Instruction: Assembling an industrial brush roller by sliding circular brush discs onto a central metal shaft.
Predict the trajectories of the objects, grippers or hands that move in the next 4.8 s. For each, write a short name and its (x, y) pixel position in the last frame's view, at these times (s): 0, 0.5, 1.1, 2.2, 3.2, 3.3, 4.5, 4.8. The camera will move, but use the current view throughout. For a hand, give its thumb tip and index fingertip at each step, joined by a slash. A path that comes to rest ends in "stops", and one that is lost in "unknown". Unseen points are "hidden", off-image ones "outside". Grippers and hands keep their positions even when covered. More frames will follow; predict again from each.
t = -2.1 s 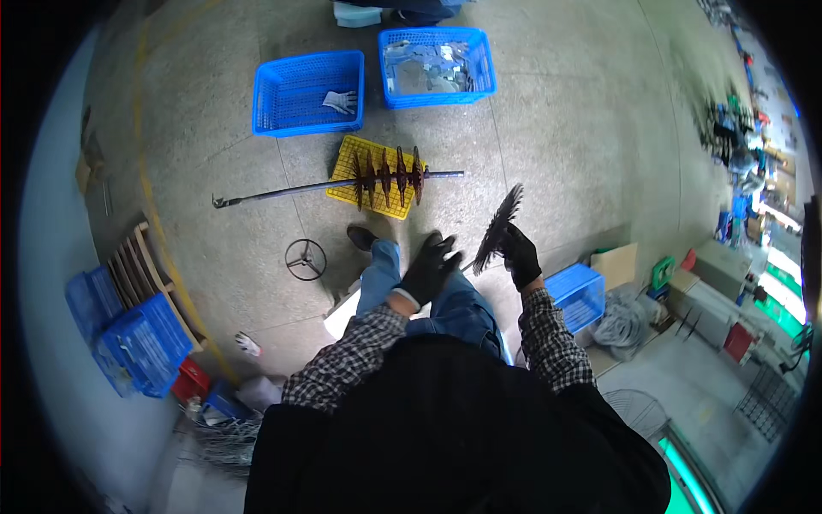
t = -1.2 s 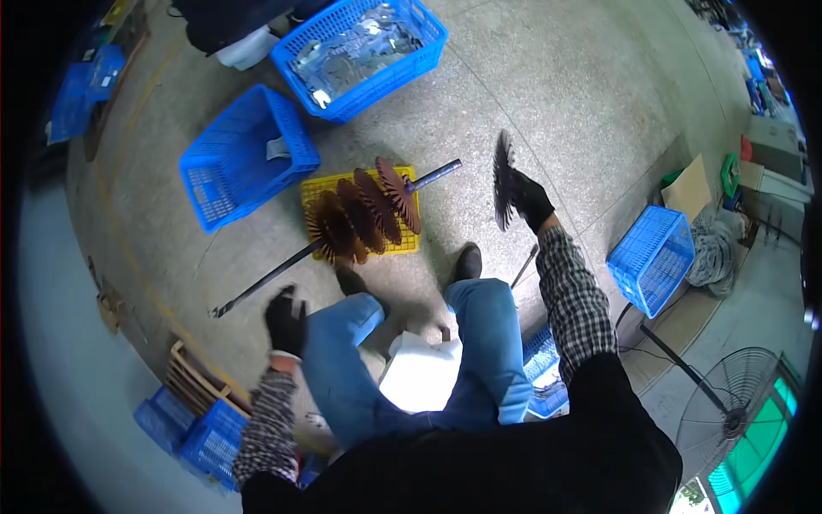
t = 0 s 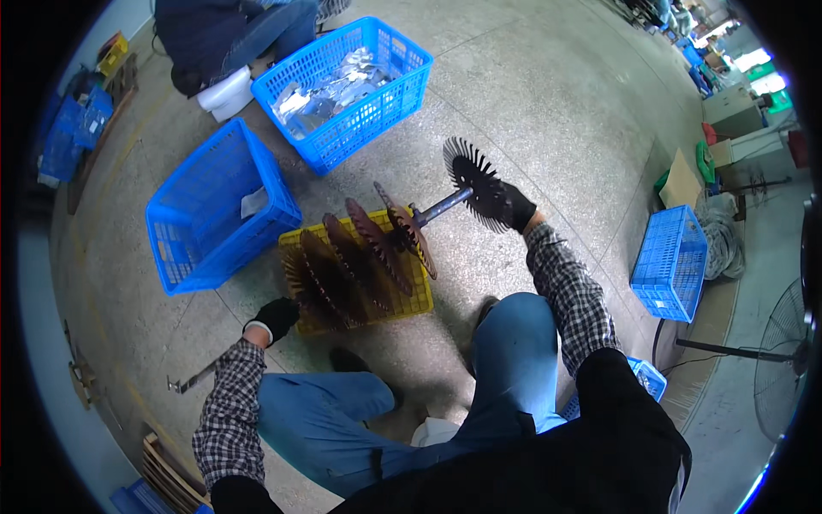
black slotted brush disc: (477, 185) (478, 194) (475, 189) (470, 188) (697, 17) (719, 13) (92, 363) hidden
metal shaft with copper-colored discs: (344, 263) (357, 269) (370, 262) (365, 263) (337, 277) (338, 275) (327, 218) (314, 237)
left hand: (293, 321)/(298, 317) (290, 314)/(293, 309) (293, 310)/(297, 307) (289, 311)/(291, 307) (309, 277)/(308, 267) (303, 277)/(300, 271) (273, 239)/(280, 213) (274, 266)/(281, 237)
right hand: (475, 195)/(466, 174) (491, 199)/(482, 190) (487, 205)/(481, 204) (478, 210)/(472, 200) (719, 105)/(694, 62) (741, 103)/(716, 56) unknown

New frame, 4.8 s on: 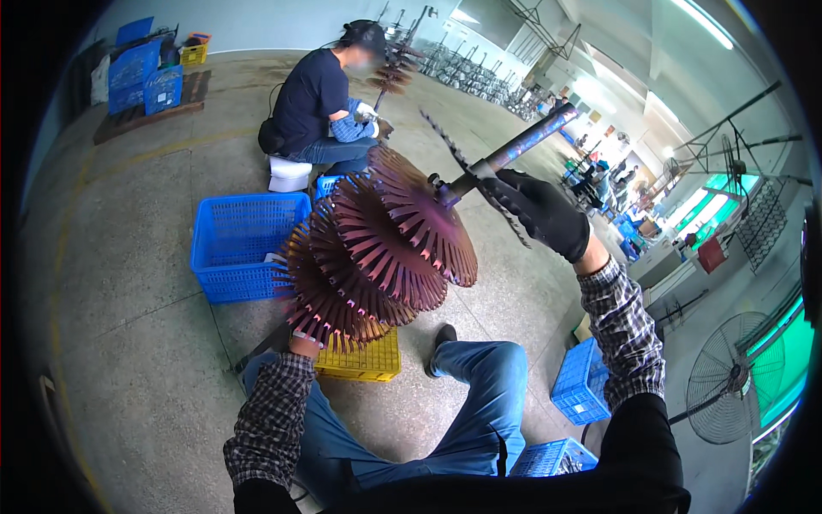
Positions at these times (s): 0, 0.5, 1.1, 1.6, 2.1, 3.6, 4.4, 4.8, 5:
black slotted brush disc: (475, 176) (477, 186) (488, 199) (510, 221) (496, 241) (435, 326) (443, 316) stops
metal shaft with copper-colored discs: (371, 257) (369, 262) (368, 264) (385, 272) (363, 283) (369, 333) (379, 340) (381, 335) (381, 328)
left hand: (313, 279)/(326, 264) (314, 285)/(327, 269) (307, 282)/(323, 267) (308, 297)/(329, 289) (302, 297)/(320, 290) (323, 342)/(314, 335) (326, 349)/(321, 341) (313, 330)/(307, 322) (293, 318)/(289, 299)
right hand: (500, 193)/(490, 193) (507, 207)/(498, 199) (524, 223)/(501, 199) (501, 239)/(496, 256) (491, 262)/(488, 282) (427, 340)/(421, 347) (456, 332)/(447, 336) (491, 309)/(493, 302) (563, 303)/(558, 296)

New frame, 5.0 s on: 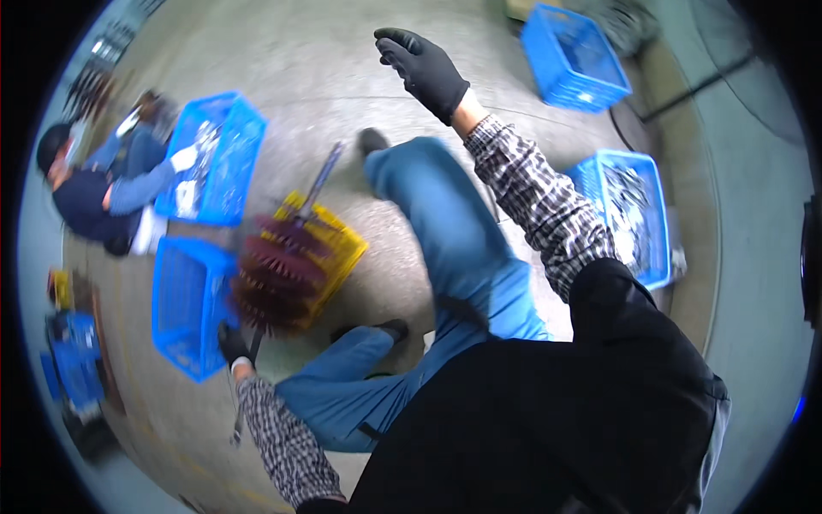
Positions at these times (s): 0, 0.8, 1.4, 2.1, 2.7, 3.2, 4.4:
spoked metal ring: hidden hidden hidden (376, 355) (378, 366) (250, 396) (172, 257)
left hand: (246, 326)/(232, 318) (169, 327)/(161, 318) (178, 368)/(164, 355) (384, 358)/(387, 367) (380, 365)/(378, 370) (259, 396)/(263, 394) (181, 267)/(181, 259)
right hand: (394, 56)/(386, 50) (498, 315)/(497, 315) (429, 313)/(431, 312) (491, 225)/(498, 224) (541, 199)/(546, 198) (447, 75)/(435, 70) (320, 197)/(325, 172)

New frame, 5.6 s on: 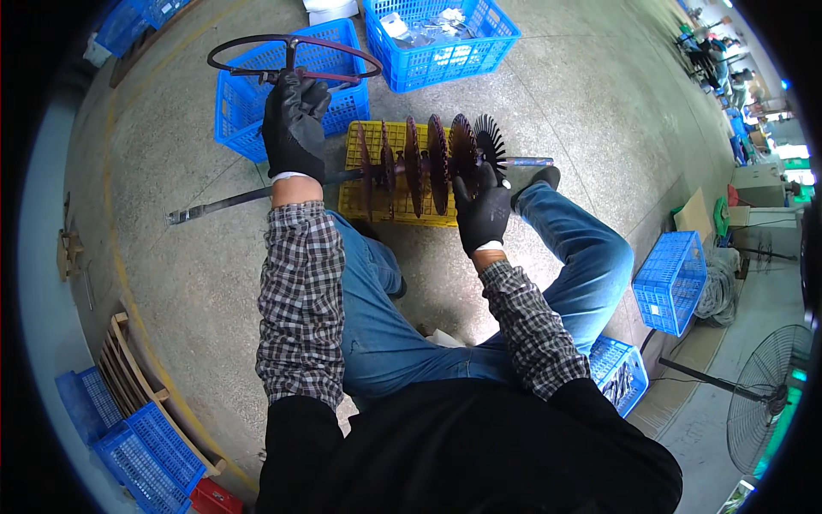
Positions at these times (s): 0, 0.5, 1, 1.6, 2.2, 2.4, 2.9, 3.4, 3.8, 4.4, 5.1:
metal shaft with copper-colored discs: (405, 168) (405, 168) (405, 168) (405, 168) (405, 168) (405, 168) (405, 168) (405, 168) (405, 168) (392, 154) (368, 162)
spoked metal ring: (294, 60) (285, 64) (279, 66) (274, 70) (260, 81) (255, 80) (272, 81) (396, 88) (541, 163) (575, 157) (554, 155)
left hand: (289, 84)/(296, 76) (284, 89)/(291, 79) (278, 90)/(287, 80) (271, 92)/(284, 84) (256, 102)/(270, 93) (254, 103)/(266, 95) (268, 101)/(279, 91) (405, 117)/(412, 91) (512, 175)/(515, 164) (531, 161)/(529, 146) (525, 168)/(523, 155)
right hand: (463, 184)/(484, 170) (428, 184)/(448, 171) (426, 184)/(444, 169) (428, 183)/(446, 169) (428, 181)/(444, 169) (415, 184)/(435, 171) (392, 209)/(395, 192) (546, 184)/(546, 155) (556, 230)/(556, 195) (573, 178)/(570, 174) (555, 182)/(550, 175)

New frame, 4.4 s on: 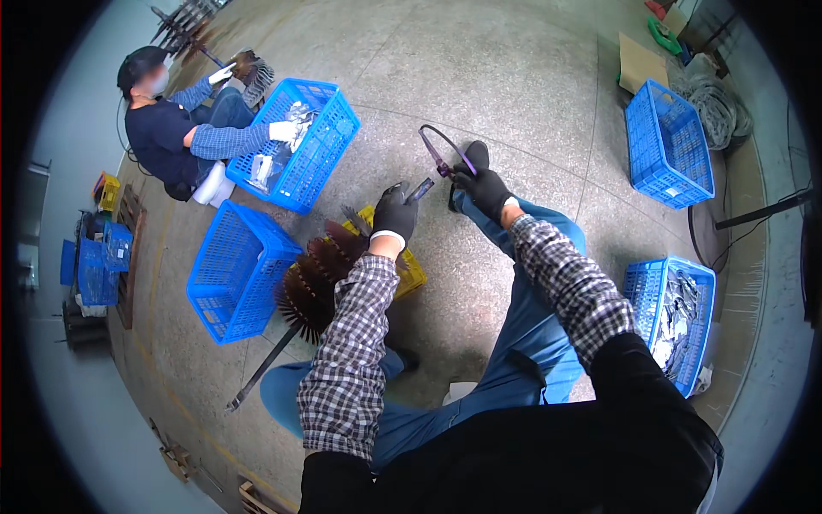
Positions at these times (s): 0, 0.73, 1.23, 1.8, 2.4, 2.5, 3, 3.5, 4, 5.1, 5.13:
metal shaft with copper-colored discs: (326, 276) (320, 291) (320, 292) (312, 273) (309, 277) (307, 286) (304, 281) (312, 292) (331, 294) (345, 294) (345, 293)
spoked metal ring: (447, 157) (433, 170) (439, 193) (435, 202) (436, 208) (432, 212) (426, 209) (436, 208) (450, 202) (464, 198) (464, 198)
T-handle socket wrench: hidden hidden hidden (575, 250) (575, 250) (571, 245) (566, 237) (602, 241) (578, 188) (428, 213) (428, 211)
left hand: (416, 198)/(408, 184) (428, 197)/(421, 186) (441, 212)/(434, 204) (433, 216)/(434, 209) (422, 210)/(425, 202) (431, 227)/(431, 216) (424, 225)/(425, 211) (431, 223)/(430, 212) (445, 212)/(436, 207) (454, 210)/(445, 207) (454, 209)/(445, 207)
right hand: (460, 178)/(459, 173) (451, 195)/(447, 189) (459, 224)/(457, 215) (599, 207)/(599, 188) (560, 312)/(569, 305) (552, 301)/(561, 298) (549, 294)/(554, 297) (597, 292)/(586, 290) (639, 228)/(620, 217) (503, 212)/(475, 206) (500, 210)/(474, 203)

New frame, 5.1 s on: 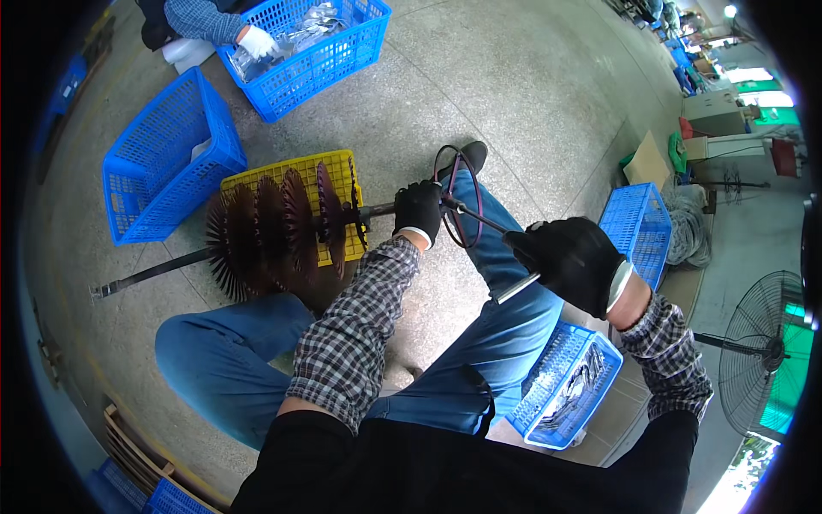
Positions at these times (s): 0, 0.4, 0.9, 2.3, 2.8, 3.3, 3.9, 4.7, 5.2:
black slotted brush disc: (358, 212) (358, 212) (358, 212) (358, 212) (358, 212) (358, 212) (358, 212) (388, 188) (371, 187)
spoked metal ring: (457, 197) (451, 183) (450, 197) (452, 174) (448, 166) (457, 189) (455, 194) (460, 184) (451, 166)
T-handle socket wrench: (498, 229) (513, 222) (567, 232) (563, 246) (551, 253) (489, 226) (478, 220) (492, 218) (483, 181)
left hand: (441, 202)/(434, 195) (441, 206)/(434, 200) (436, 207)/(429, 199) (458, 204)/(455, 197) (471, 202)/(466, 200) (417, 198)/(414, 195) (419, 196)/(416, 198) (220, 261)/(215, 241) (224, 273)/(226, 258)
right hand: (538, 253)/(518, 234) (519, 245)/(512, 223) (528, 225)/(510, 242) (546, 214)/(523, 204) (559, 262)/(584, 221) (512, 237)/(518, 215) (516, 214)/(525, 202) (531, 211)/(535, 202) (520, 175)/(532, 165)

